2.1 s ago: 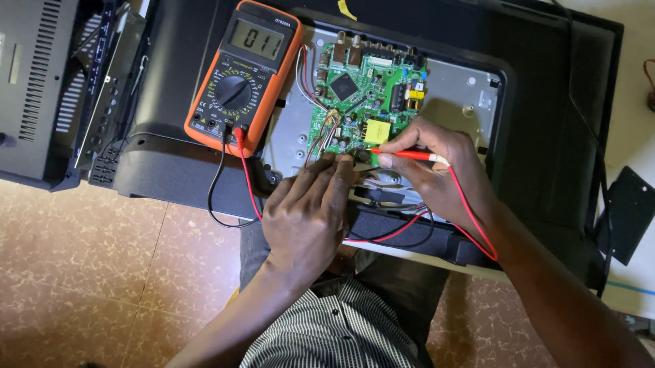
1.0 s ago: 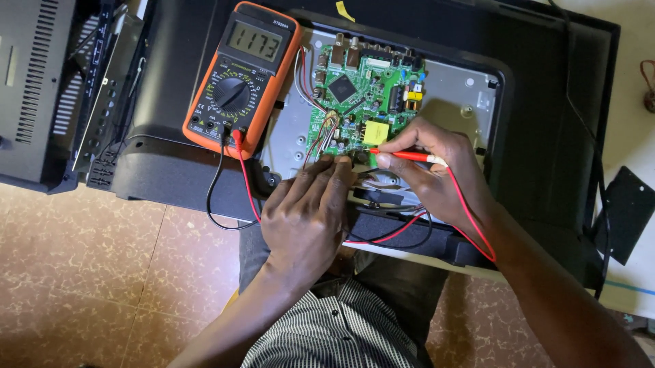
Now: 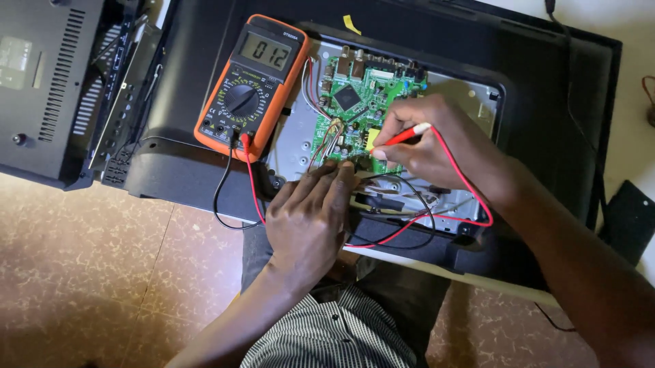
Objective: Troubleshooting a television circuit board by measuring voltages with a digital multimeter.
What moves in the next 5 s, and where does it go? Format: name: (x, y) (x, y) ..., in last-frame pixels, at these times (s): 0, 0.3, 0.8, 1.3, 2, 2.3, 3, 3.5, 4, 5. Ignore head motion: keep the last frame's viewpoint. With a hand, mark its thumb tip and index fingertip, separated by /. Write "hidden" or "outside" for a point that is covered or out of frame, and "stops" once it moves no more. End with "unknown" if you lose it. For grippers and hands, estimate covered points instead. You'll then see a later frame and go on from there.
red multimeter probe: (403, 136) (400, 140) (402, 145) (392, 129) (377, 141) (374, 142) (399, 132) (400, 148) (399, 146) (396, 142)
right hand: (372, 154)/(384, 153) (375, 152)/(382, 155) (378, 159)/(380, 151) (371, 143)/(371, 138) (360, 150)/(363, 148) (357, 147)/(363, 152) (374, 147)/(376, 144) (375, 161)/(372, 153) (373, 161)/(372, 152) (369, 156)/(369, 151)

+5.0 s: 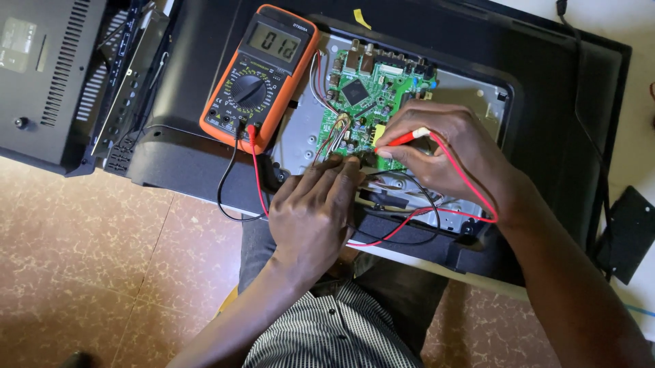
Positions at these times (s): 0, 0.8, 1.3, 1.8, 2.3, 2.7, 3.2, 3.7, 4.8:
red multimeter probe: (403, 139) (401, 140) (427, 125) (364, 211) (357, 181) (309, 137) (334, 165) (335, 165) (340, 160)
black multimeter probe: hidden hidden hidden (337, 189) (475, 122) (457, 131) (417, 152) stops
left hand: (357, 178)/(355, 158) (354, 183)/(354, 158) (354, 182)/(357, 161) (327, 227)/(327, 141) (340, 178)/(359, 147) (341, 143)/(337, 133) (339, 173)/(344, 163) (338, 174)/(349, 168) (332, 177)/(342, 162)
right hand: (376, 152)/(376, 147) (374, 155)/(376, 144) (395, 134)/(394, 131) (360, 183)/(335, 158) (471, 102)/(479, 81) (417, 139)/(429, 131) (389, 153)/(405, 150) (388, 151)/(403, 151) (387, 153)/(401, 153)

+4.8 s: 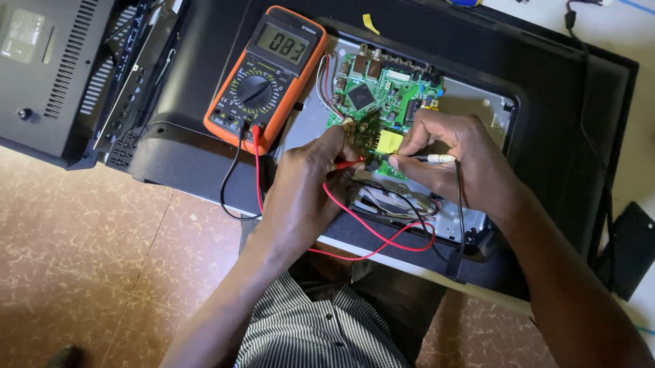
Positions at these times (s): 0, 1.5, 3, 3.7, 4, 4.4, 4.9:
left hand: (336, 182)/(347, 167) (333, 172)/(350, 166) (346, 169)/(348, 169) (334, 173)/(351, 170) (339, 173)/(349, 169) (350, 168)/(350, 166) (356, 167)/(351, 167)

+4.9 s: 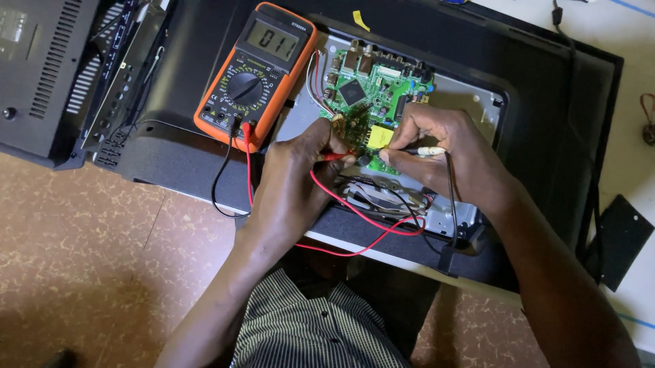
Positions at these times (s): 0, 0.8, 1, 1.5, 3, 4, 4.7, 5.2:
red multimeter probe: (333, 157) (291, 144) (284, 141) (307, 154) hidden outside outside outside
black multimeter probe: (411, 151) (446, 118) (444, 110) (426, 124) (490, 63) (570, 43) (550, 52) (546, 54)
green circuit board: (376, 108) (376, 108) (376, 108) (381, 104) (411, 84) (477, 11) (470, 5) (468, 9)
left hand: (347, 163)/(343, 162) (326, 134)/(305, 137) (315, 127)/(294, 129) (332, 146)/(316, 148) outside outside outside outside/(401, 7)
right hand: (384, 155)/(396, 155) (407, 107)/(422, 107) (416, 96)/(406, 97) (386, 141)/(388, 119) (425, 108)/(469, 32) (520, 48)/(565, 0) (510, 58)/(536, 35) (506, 59)/(538, 33)

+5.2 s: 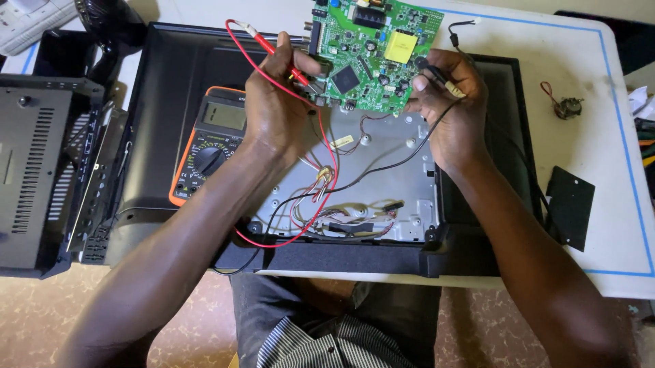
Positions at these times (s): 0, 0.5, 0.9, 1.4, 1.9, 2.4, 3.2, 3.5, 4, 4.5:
red multimeter probe: (277, 54) (278, 57) (276, 56) (248, 35) (250, 43) (249, 42) (238, 43) (233, 41) (233, 32) (234, 32)
black multimeter probe: (440, 79) (437, 78) (437, 78) (432, 84) (427, 86) (426, 88) (417, 90) (413, 90) (413, 89) (416, 86)
green circuit board: (375, 57) (374, 59) (371, 62) (366, 79) (359, 82) (358, 84) (350, 89) stops
left hand: (279, 36)/(315, 74) (278, 43)/(313, 78) (279, 42)/(315, 79) (261, 29)/(289, 66) (247, 29)/(271, 57) (249, 30)/(269, 58) (237, 31)/(263, 60) (242, 31)/(260, 57) (242, 28)/(272, 60) (245, 31)/(280, 51)
right hand: (413, 88)/(429, 65) (412, 90)/(428, 69) (413, 90)/(425, 69) (410, 87)/(421, 77) (401, 91)/(406, 76) (399, 94)/(413, 83) (389, 97)/(403, 92) stops

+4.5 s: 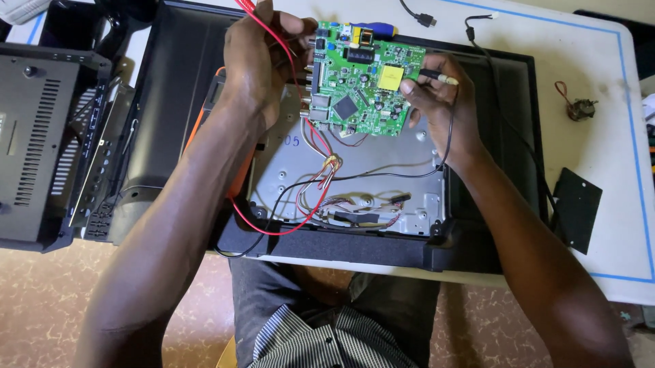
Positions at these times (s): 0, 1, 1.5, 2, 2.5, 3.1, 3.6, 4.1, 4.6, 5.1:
red multimeter probe: (251, 8) (255, 5) (268, 4) (295, 30) (304, 39) (314, 53) (313, 57) (314, 54) (342, 80) (336, 72)
black multimeter probe: (432, 76) (424, 74) (406, 84) (410, 87) (439, 70) (396, 56) (398, 69) (391, 75) (400, 74) (417, 62)
green circuit board: (365, 80) (362, 83) (358, 93) (357, 101) (360, 97) stops
left hand: (262, 8)/(296, 31) outside/(307, 26) outside/(306, 27) (318, 45)/(327, 53) (332, 54)/(338, 54) (323, 68)/(334, 60) (322, 72)/(321, 80) (324, 68)/(324, 73) (354, 94)/(358, 92) (352, 89)/(333, 104)
right hand: (401, 86)/(416, 78) (396, 88)/(403, 71) (390, 89)/(399, 66) (391, 96)/(397, 73) (424, 65)/(411, 52) (378, 50)/(374, 51) (381, 69)/(381, 65) (372, 76)/(369, 71) (377, 81)/(374, 84) (404, 61)/(386, 59)

